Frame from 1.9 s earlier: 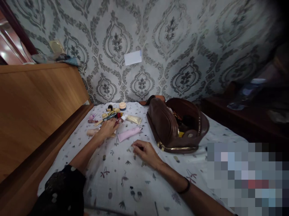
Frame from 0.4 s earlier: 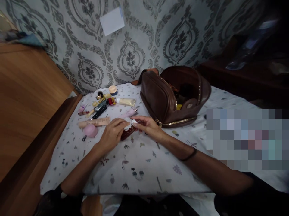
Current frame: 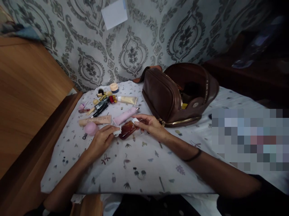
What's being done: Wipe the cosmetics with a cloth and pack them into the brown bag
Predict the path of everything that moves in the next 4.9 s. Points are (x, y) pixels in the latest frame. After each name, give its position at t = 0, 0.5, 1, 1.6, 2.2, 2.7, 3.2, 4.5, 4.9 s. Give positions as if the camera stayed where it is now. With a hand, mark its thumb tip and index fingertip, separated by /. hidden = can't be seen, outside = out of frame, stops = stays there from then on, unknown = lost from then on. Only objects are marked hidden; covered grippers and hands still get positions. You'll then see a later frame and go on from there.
amber bottle with white cap: (128, 129) (138, 126) (127, 129) (131, 126) (136, 127) (127, 127) (140, 124) (127, 126) (133, 127)
white wiping cloth: (117, 132) (135, 123) (115, 136) (126, 127) (130, 124) (117, 130) (133, 122) (118, 129) (126, 130)
left hand: (113, 132)/(121, 130) (131, 130)/(138, 127) (110, 136)/(119, 133) (121, 139)/(128, 134) (122, 134)/(131, 129) (110, 135)/(120, 129) (123, 133)/(135, 127) (114, 133)/(120, 122) (122, 134)/(128, 123)
right hand: (134, 122)/(130, 117) (134, 124)/(131, 118) (133, 123)/(130, 118) (133, 123)/(131, 121) (134, 120)/(133, 122) (133, 124)/(132, 122) (132, 127)/(132, 121) (133, 124)/(132, 121) (135, 120)/(138, 123)

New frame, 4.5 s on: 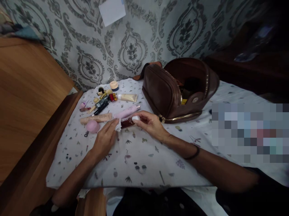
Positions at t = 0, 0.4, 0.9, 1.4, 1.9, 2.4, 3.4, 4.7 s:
amber bottle with white cap: (128, 122) (133, 123) (133, 122) (134, 119) (136, 121) (137, 124) (136, 118) (195, 62)
white wiping cloth: (118, 126) (126, 127) (126, 126) (123, 128) (126, 130) (130, 120) (128, 125) (139, 134)
left hand: (114, 130)/(121, 119) (123, 131)/(129, 120) (125, 130)/(126, 117) (121, 134)/(122, 121) (125, 134)/(126, 123) (128, 120)/(130, 122) (131, 128)/(130, 118) (143, 136)/(146, 129)
right hand: (133, 120)/(132, 117) (135, 117)/(139, 120) (132, 126)/(131, 119) (134, 124)/(135, 115) (131, 129)/(128, 116) (129, 131)/(130, 124) (140, 111)/(141, 111) (190, 56)/(193, 57)

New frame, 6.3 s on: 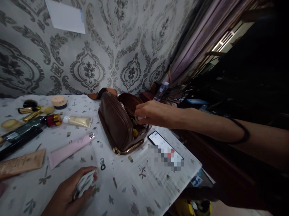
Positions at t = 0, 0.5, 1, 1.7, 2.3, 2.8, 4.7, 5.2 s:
white wiping cloth: (85, 184) hidden hidden hidden hidden hidden (84, 174) (42, 156)
left hand: (92, 185)/(95, 171) (133, 130)/(138, 132) (134, 136)/(134, 136) (134, 136)/(132, 138) (135, 135)/(132, 137) (134, 133)/(136, 137) (85, 178)/(95, 174) (43, 157)/(55, 149)

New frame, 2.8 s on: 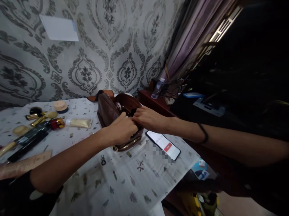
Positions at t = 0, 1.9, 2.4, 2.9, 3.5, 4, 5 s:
white wiping cloth: hidden (86, 169) (48, 155) hidden hidden (67, 176) (60, 174)
slim beige tube with gold cap: (7, 148) (7, 148) (7, 148) (3, 146) outside (83, 162) (77, 178)
left hand: (129, 130)/(131, 134) (87, 173)/(96, 169) (50, 156)/(59, 148) (12, 146)/(7, 143) outside (77, 172)/(77, 167) (55, 158)/(70, 156)

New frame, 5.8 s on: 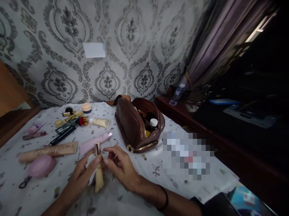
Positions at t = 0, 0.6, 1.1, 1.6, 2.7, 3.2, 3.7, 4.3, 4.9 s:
white wiping cloth: (91, 174) (98, 179) (98, 190) (100, 187) (102, 183) (102, 188) (103, 190) (102, 189) (103, 187)
slim beige tube with gold cap: (98, 168) (110, 157) (137, 137) (149, 115) (147, 106) (143, 116) (150, 112) (149, 120) hidden
left hand: (100, 157)/(102, 154) (111, 171)/(110, 180) (107, 181)/(114, 182) (111, 178)/(115, 183) (112, 183)/(115, 185) stops
right hand: (103, 161)/(102, 155) (116, 150)/(117, 134) (134, 135)/(127, 134) (148, 116)/(148, 117) (143, 115)/(143, 115) (157, 114)/(159, 113) (157, 108)/(158, 101) (152, 119)/(153, 117) (144, 123)/(139, 117)

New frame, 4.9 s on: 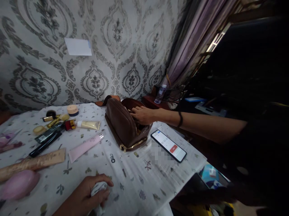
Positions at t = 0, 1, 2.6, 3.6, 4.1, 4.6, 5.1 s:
white wiping cloth: (99, 191) (99, 195) (101, 181) (97, 191) (97, 192) (76, 155) (94, 151)
pink tube with silver cap: (85, 148) (85, 148) (85, 148) (85, 148) (84, 148) (87, 150) (77, 149)
left hand: (109, 187)/(111, 185) (112, 192)/(112, 189) (110, 176)/(110, 178) (107, 194)/(113, 184) (110, 188)/(112, 182) (86, 148)/(86, 144) (99, 151)/(98, 145)
right hand: (134, 122)/(130, 116) (141, 115)/(141, 115) (155, 139)/(152, 129) (97, 144)/(92, 135) (92, 152)/(90, 143) (91, 156)/(90, 135) (96, 156)/(91, 136)

